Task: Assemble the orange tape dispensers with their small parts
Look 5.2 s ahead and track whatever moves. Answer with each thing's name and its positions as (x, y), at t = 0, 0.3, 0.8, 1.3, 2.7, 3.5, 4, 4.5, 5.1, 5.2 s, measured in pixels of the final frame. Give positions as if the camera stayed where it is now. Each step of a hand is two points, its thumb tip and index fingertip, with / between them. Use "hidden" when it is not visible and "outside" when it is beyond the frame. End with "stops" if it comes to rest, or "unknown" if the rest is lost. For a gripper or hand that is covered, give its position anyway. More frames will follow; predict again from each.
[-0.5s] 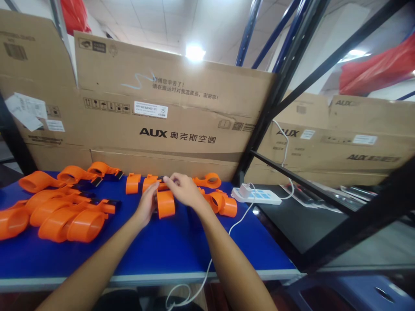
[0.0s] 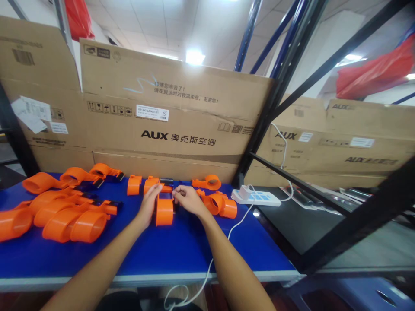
right hand: (173, 192)/(174, 196) (172, 196)/(174, 199) (172, 197)/(174, 200) (173, 196)/(175, 200) (181, 186)/(179, 188) (197, 191)/(196, 183) (186, 199)/(185, 195) (185, 198)/(187, 195) (194, 222)/(195, 218) (195, 221)/(196, 218)

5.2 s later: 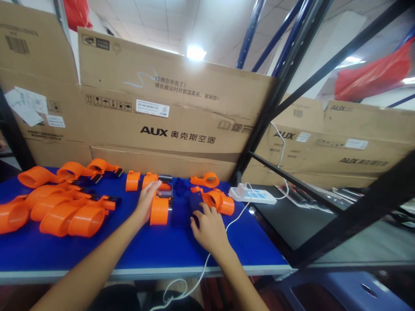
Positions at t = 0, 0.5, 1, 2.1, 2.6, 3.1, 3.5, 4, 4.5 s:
stack of blue plastic plates: (196, 206) (202, 203) (206, 207) stops
left hand: (160, 182)/(159, 185) (161, 182)/(160, 186) (161, 182)/(160, 186) (164, 184)/(164, 184) (164, 184)/(165, 186) (161, 181)/(168, 185) (161, 181)/(169, 190) (162, 181)/(169, 191) (165, 183)/(168, 186)
right hand: (193, 218)/(194, 215) (199, 215)/(201, 213) (177, 222)/(180, 221) (171, 190)/(170, 180) (172, 193)/(168, 185) (174, 192)/(170, 179) (174, 192)/(170, 182) (176, 192)/(171, 185) (174, 195)/(171, 181)

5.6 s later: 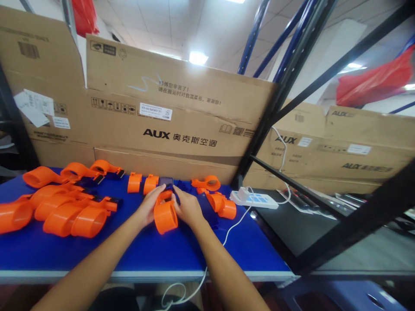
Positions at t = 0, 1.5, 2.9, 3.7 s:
orange tape dispenser: (165, 214) (163, 221) (155, 209) (155, 210)
left hand: (166, 186)/(167, 187) (169, 189)/(170, 184) (156, 179)/(160, 179) (155, 179)/(159, 179)
right hand: (173, 196)/(172, 184) (195, 181)/(190, 181) (180, 192)/(177, 185) (172, 204)/(170, 200)

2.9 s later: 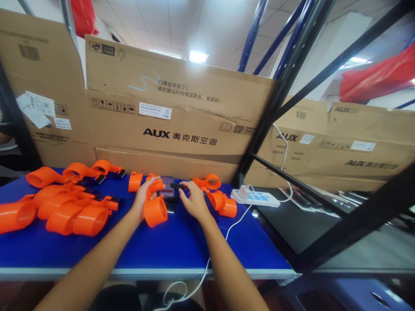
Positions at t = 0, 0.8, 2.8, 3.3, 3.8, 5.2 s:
orange tape dispenser: (155, 208) (156, 209) (153, 209) (156, 203) (166, 193) (118, 185)
left hand: (156, 178)/(160, 178) (155, 178)/(159, 178) (152, 178)/(153, 182) (146, 174)/(150, 177) (150, 174)/(158, 180) (119, 219)/(118, 206)
right hand: (180, 191)/(177, 184) (173, 203)/(171, 199) (168, 208)/(165, 206) (161, 215)/(161, 194) (165, 203)/(164, 190) (116, 186)/(121, 191)

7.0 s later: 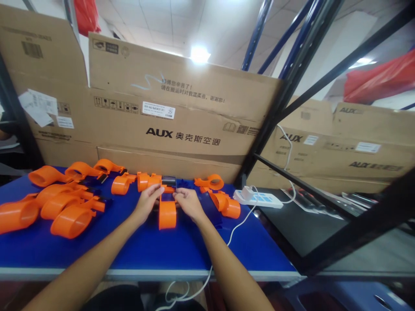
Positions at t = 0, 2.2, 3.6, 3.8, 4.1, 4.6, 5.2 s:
orange tape dispenser: (167, 213) (150, 210) (156, 218) (158, 219) (163, 223) stops
left hand: (164, 188)/(165, 184) (149, 177)/(154, 185) (158, 183)/(160, 191) (160, 185)/(161, 191) (166, 190)/(166, 190) stops
right hand: (172, 193)/(173, 196) (188, 185)/(185, 183) (193, 196)/(190, 194) (193, 193)/(190, 192) (179, 194)/(176, 187) (173, 198)/(172, 187) (172, 198)/(169, 187)

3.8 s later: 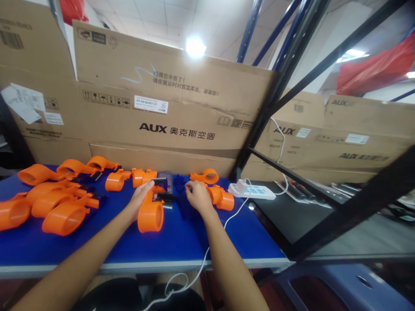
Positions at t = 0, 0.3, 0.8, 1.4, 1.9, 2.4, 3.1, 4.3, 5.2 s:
orange tape dispenser: (151, 213) (157, 216) (159, 216) (157, 217) (158, 208) (159, 207) (158, 215) stops
left hand: (154, 180)/(156, 187) (161, 186)/(161, 186) (162, 186)/(163, 185) (160, 185)/(161, 187) (158, 181)/(166, 184) (158, 183)/(167, 186) (160, 184)/(163, 186) stops
right hand: (188, 187)/(185, 187) (173, 189)/(170, 182) (167, 193)/(166, 182) (167, 193)/(164, 182) (171, 192)/(166, 178) (171, 193)/(167, 182) (166, 194)/(166, 181) (187, 176)/(186, 178) (168, 191)/(165, 180)

